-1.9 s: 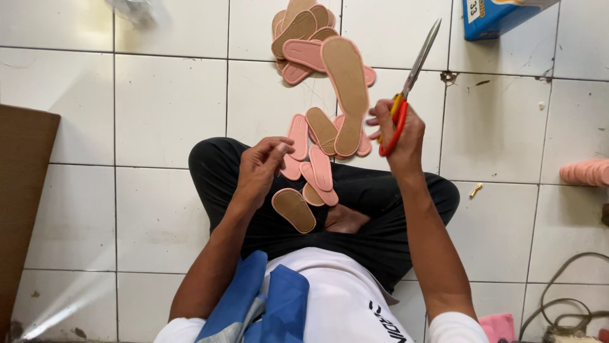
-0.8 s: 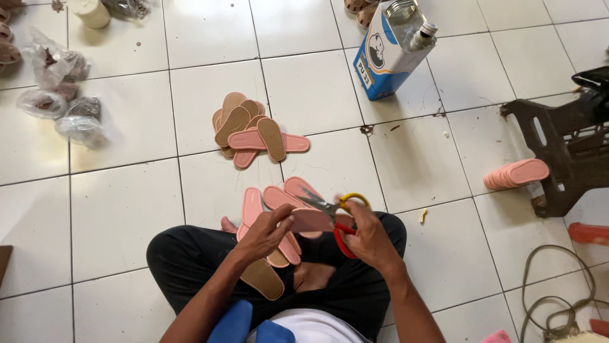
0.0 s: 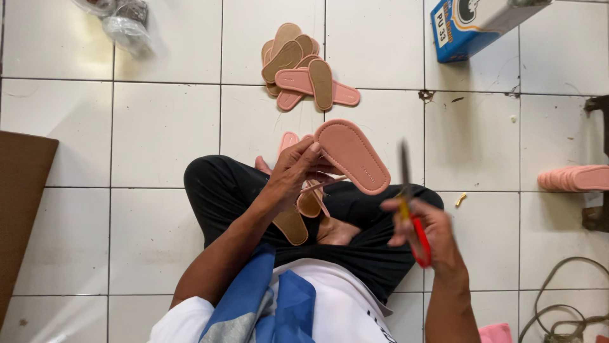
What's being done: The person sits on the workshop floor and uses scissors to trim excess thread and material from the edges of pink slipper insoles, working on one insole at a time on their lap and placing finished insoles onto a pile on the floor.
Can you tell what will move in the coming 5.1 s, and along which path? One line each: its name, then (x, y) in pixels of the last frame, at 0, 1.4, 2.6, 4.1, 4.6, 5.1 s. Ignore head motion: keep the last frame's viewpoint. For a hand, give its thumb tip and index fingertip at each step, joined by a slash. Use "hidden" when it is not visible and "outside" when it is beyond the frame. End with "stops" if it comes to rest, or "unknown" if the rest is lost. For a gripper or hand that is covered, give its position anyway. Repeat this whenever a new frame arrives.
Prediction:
scissors with red and yellow handles: (409, 205) (376, 229) (377, 230) (415, 222) (422, 192) (389, 202)
pink and tan insole: (352, 156) (359, 157) (366, 175) (367, 176) (373, 179) (356, 183)
left hand: (314, 143)/(333, 150) (314, 144)/(337, 141) (325, 159)/(337, 169) (327, 160)/(344, 170) (341, 189)/(349, 185) (346, 179)/(348, 184)
right hand: (396, 213)/(386, 203) (409, 239)/(360, 256) (400, 242)/(358, 258) (402, 228)/(395, 225) (394, 199)/(387, 202) (388, 210)/(371, 210)

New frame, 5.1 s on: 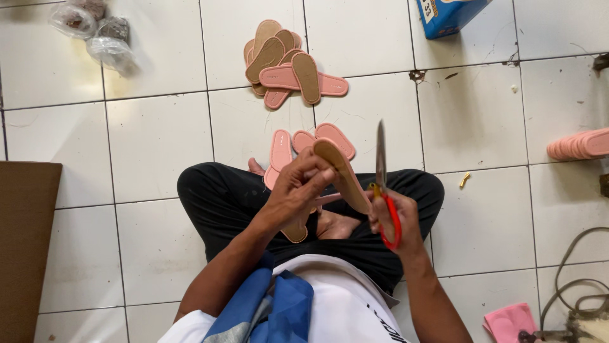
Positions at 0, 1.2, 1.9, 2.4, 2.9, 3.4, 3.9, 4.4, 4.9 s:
scissors with red and yellow handles: (383, 191) (326, 176) (388, 175) (353, 220) (351, 223) (353, 221) (354, 222) (353, 221) (400, 183)
pink and tan insole: (342, 175) (290, 85) (285, 90) stops
pink and tan insole: hidden (291, 208) (329, 166) (331, 165) (327, 163) (332, 167) (333, 164) (337, 169) (348, 177)
left hand: (331, 172)/(335, 177) (276, 154)/(286, 157) (292, 155)/(312, 159) (293, 155)/(313, 159) (287, 155)/(308, 156) (293, 157)/(313, 159) (291, 158)/(313, 160) (297, 163)/(318, 164) (281, 157)/(280, 134)
right hand: (381, 199)/(366, 200) (320, 194)/(325, 173) (366, 193)/(379, 179) (381, 225)/(356, 246) (380, 228)/(355, 250) (382, 225)/(364, 245) (384, 234)/(354, 250) (380, 229)/(350, 251) (369, 200)/(374, 203)

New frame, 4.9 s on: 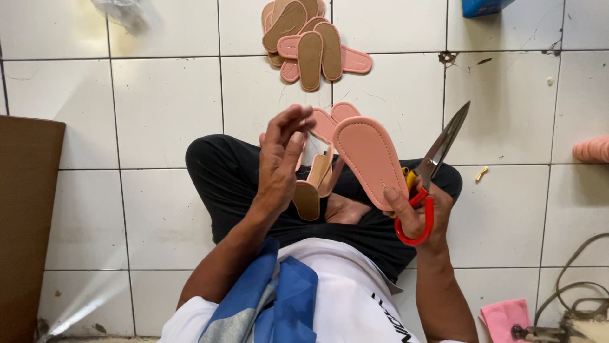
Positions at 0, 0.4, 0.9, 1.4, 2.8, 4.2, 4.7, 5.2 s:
scissors with red and yellow handles: (424, 174) (414, 168) (388, 209) (397, 190) (406, 184) (363, 209) (390, 202) (419, 189)
pink and tan insole: (371, 163) (365, 168) (341, 154) (344, 163) (300, 48) stops
pink and tan insole: hidden hidden hidden hidden (349, 149) (358, 152) (356, 149) (377, 173)
left hand: (302, 136)/(301, 110) (342, 171)/(348, 176) (331, 148)/(335, 153) (329, 152)/(333, 160) (307, 132)/(324, 144) (310, 138)/(331, 139) (311, 136)/(327, 146) (346, 163)/(356, 162)
right hand: (390, 189)/(394, 192) (399, 187)/(387, 191) (398, 228)/(368, 216) (383, 207)/(379, 199) (382, 201)/(391, 183) (396, 215)/(369, 231) (391, 219)/(374, 216) (393, 193)/(402, 194)

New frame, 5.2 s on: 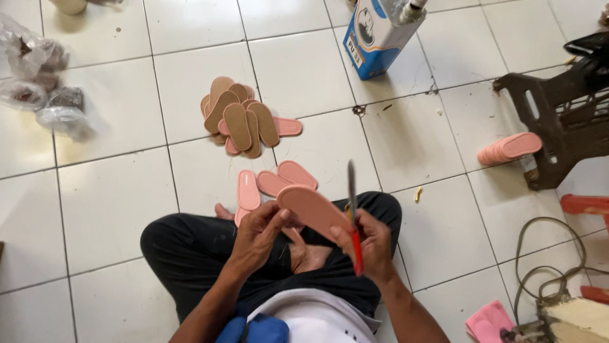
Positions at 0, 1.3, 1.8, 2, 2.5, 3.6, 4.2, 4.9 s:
scissors with red and yellow handles: (354, 219) (312, 216) (326, 245) (319, 240) (322, 232) (324, 237) (330, 208) (287, 233)
pink and tan insole: (316, 214) (293, 225) (290, 200) (283, 199) (286, 204) (287, 205) (291, 204) (244, 125)
left hand: (287, 212)/(297, 209) (287, 221)/(291, 222) (274, 197)/(277, 202) (266, 192)/(270, 196) (263, 194)/(268, 199) (259, 197)/(263, 203) (260, 200)/(266, 205) (246, 195)/(256, 197)
right hand: (335, 228)/(342, 227) (316, 226)/(307, 247) (340, 253)/(317, 263) (332, 250)/(315, 260) (338, 234)/(321, 261) (344, 238)/(322, 264) (312, 233)/(316, 217) (279, 243)/(292, 230)

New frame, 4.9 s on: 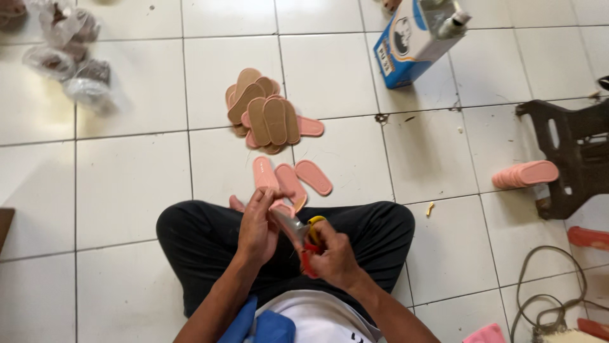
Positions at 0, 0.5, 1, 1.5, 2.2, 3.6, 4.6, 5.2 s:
scissors with red and yellow handles: (304, 235) (356, 199) (340, 253) (341, 254) (333, 253) (382, 206) (354, 209) (345, 243)
pink and tan insole: (287, 225) (326, 210) (320, 203) (320, 207) (321, 204) (329, 210) (321, 217) (308, 210)
left hand: (266, 193)/(276, 196) (291, 197)/(304, 203) (281, 191)/(296, 196) (281, 194)/(295, 198) (273, 191)/(291, 198) (282, 204)/(284, 187) (308, 218)/(311, 213) (297, 204)/(299, 208)
right hand: (294, 244)/(309, 233) (344, 212)/(353, 198) (362, 259)/(336, 281) (371, 255)/(357, 278) (362, 254)/(342, 277) (355, 219)/(351, 217) (349, 222)/(343, 228) (370, 249)/(340, 270)

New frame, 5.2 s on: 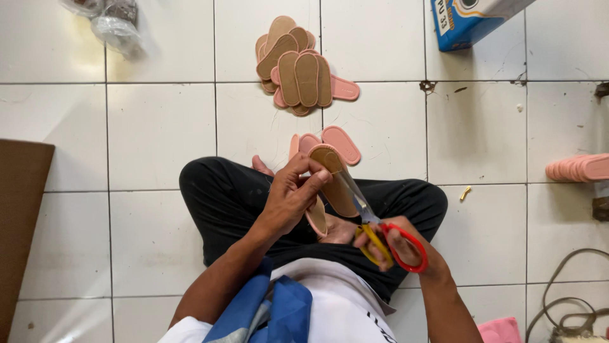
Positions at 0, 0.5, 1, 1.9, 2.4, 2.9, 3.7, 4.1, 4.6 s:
scissors with red and yellow handles: (371, 221) (365, 233) (371, 228) (375, 222) (371, 192) (313, 224) (371, 213) (382, 198) (415, 190)
pink and tan insole: (335, 181) (330, 185) (328, 194) (337, 200) (332, 179) (314, 92) stops
pink and tan insole: (317, 217) (317, 217) (317, 217) (317, 217) (317, 217) (311, 217) (362, 222) (387, 210) (372, 178)
left hand: (325, 174)/(327, 179) (316, 167)/(309, 180) (317, 172)/(315, 151) (320, 188)/(324, 170) (299, 170)/(297, 150) (291, 156)/(301, 150) (300, 221)/(318, 197) (310, 187)/(328, 187) (305, 156)/(322, 164)
right hand: (400, 232)/(362, 247) (383, 249)/(355, 252) (405, 239)/(376, 253) (410, 234)/(367, 252) (345, 201)/(352, 189) (318, 226)/(324, 200) (350, 220)/(362, 213) (362, 206)/(371, 195) (402, 205)/(403, 187)

